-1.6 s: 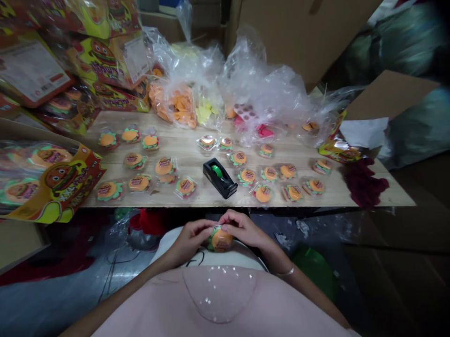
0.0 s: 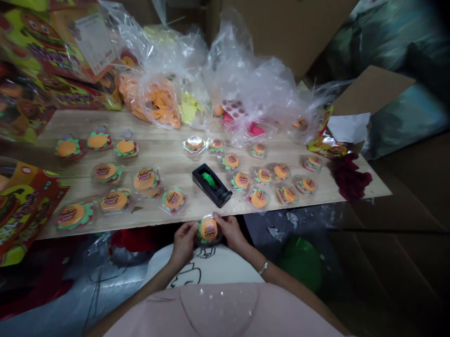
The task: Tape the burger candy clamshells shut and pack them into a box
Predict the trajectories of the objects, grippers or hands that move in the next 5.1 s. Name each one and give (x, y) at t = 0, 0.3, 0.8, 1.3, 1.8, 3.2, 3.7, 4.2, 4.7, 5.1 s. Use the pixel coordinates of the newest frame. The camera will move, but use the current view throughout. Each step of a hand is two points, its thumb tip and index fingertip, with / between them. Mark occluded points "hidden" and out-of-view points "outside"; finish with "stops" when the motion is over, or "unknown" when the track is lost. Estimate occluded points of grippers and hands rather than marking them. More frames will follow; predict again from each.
burger candy in clear clamshell: (208, 229) (211, 234) (202, 239) (197, 233) (202, 243) (187, 247) (191, 248) (203, 237) stops
left hand: (199, 222)/(198, 225) (201, 228)/(197, 231) (198, 224)/(196, 225) (198, 212)/(196, 212) (204, 222)/(203, 224) (180, 228)/(180, 221) (178, 233)/(176, 238) (201, 225)/(197, 224) (202, 220)/(198, 218) (204, 222)/(201, 223)
right hand: (214, 213)/(212, 216) (215, 217)/(215, 225) (222, 191)/(226, 196) (228, 209)/(229, 212) (215, 215)/(217, 215) (203, 235)/(204, 237) (204, 236)/(205, 231) (207, 221)/(207, 223) (204, 219)/(204, 222) (204, 223)/(204, 227)

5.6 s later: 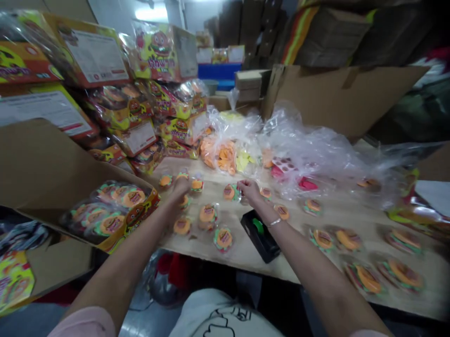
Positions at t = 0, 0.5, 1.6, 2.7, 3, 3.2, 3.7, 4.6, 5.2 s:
burger candy in clear clamshell: (196, 185) (199, 176) (255, 266) (250, 306) (251, 300) (257, 314) (264, 308) (251, 329) (248, 299)
left hand: (193, 167)/(193, 167) (202, 172)/(201, 175) (240, 232)/(263, 250) (246, 280)/(251, 285) (249, 283)/(253, 287) (256, 293)/(258, 296) (259, 290)/(257, 274) (258, 297)/(262, 295) (246, 276)/(251, 274)
right hand: (238, 183)/(237, 188) (236, 195)/(233, 195) (296, 225)/(272, 218) (266, 285)/(266, 294) (267, 281)/(267, 289) (262, 279)/(263, 287) (279, 292)/(274, 300) (273, 319)/(276, 315) (271, 297)/(270, 300)

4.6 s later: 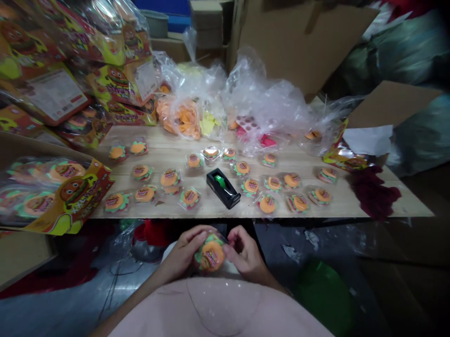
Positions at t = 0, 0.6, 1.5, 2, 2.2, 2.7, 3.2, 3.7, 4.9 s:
burger candy in clear clamshell: (211, 255) (209, 237) (206, 226) (208, 234) (205, 231) (201, 235) (206, 243) (217, 232) (218, 229)
left hand: (211, 232)/(216, 230) (203, 221)/(210, 219) (206, 209)/(210, 212) (214, 214)/(218, 219) (211, 212)/(215, 215) (211, 219)/(208, 216) (203, 233)/(209, 224) (212, 224)/(215, 222) (217, 214)/(215, 216)
right hand: (223, 243)/(228, 240) (223, 229)/(224, 233) (238, 201)/(240, 206) (220, 223)/(223, 226) (225, 215)/(224, 218) (211, 223)/(216, 229) (216, 226)/(218, 228) (229, 222)/(229, 222) (222, 215)/(221, 217)

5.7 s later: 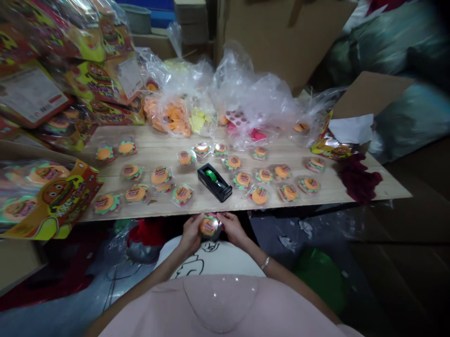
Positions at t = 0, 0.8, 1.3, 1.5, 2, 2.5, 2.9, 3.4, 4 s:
burger candy in clear clamshell: (209, 226) (207, 227) (207, 229) (210, 225) (203, 229) (215, 240) (224, 235) (215, 232) (216, 226)
left hand: (207, 213)/(205, 214) (202, 213)/(202, 215) (200, 220)/(196, 225) (203, 214)/(200, 218) (200, 214)/(198, 218) (213, 232)/(216, 226) (218, 236)/(219, 227) (211, 220)/(208, 223) (212, 210)/(211, 213)
right hand: (216, 213)/(215, 216) (213, 217)/(212, 217) (214, 218)/(215, 220) (218, 214)/(219, 219) (230, 189)/(227, 189) (214, 221)/(216, 225) (230, 221)/(231, 224) (225, 226)/(227, 229) (217, 212)/(217, 215)

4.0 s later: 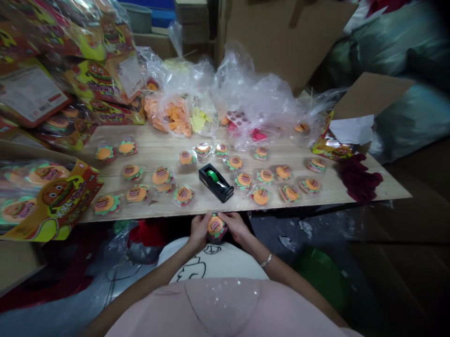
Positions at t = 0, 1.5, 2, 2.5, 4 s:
burger candy in clear clamshell: (216, 227) (160, 150) stops
burger candy in clear clamshell: (127, 147) (127, 147) (130, 140) (136, 130) (207, 241)

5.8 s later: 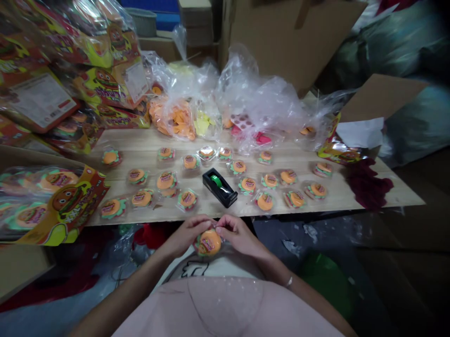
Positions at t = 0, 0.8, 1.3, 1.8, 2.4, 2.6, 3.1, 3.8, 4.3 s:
burger candy in clear clamshell: (208, 242) (213, 246) (201, 234) (202, 241) (204, 242) (206, 242) (205, 224) (198, 235) (211, 232)
left hand: (213, 223)/(215, 226) (215, 228)/(212, 232) (207, 227)/(208, 225) (209, 228)/(212, 230) (213, 231)/(216, 232) (213, 230)/(216, 232) (203, 210)/(205, 214) (195, 238)/(202, 224) (205, 220)/(207, 224)
right hand: (216, 228)/(219, 232) (221, 228)/(222, 233) (230, 188)/(233, 194) (235, 201)/(236, 206) (220, 228)/(223, 230) (222, 228)/(222, 233) (212, 212)/(217, 221) (206, 222)/(206, 221) (220, 222)/(222, 224)

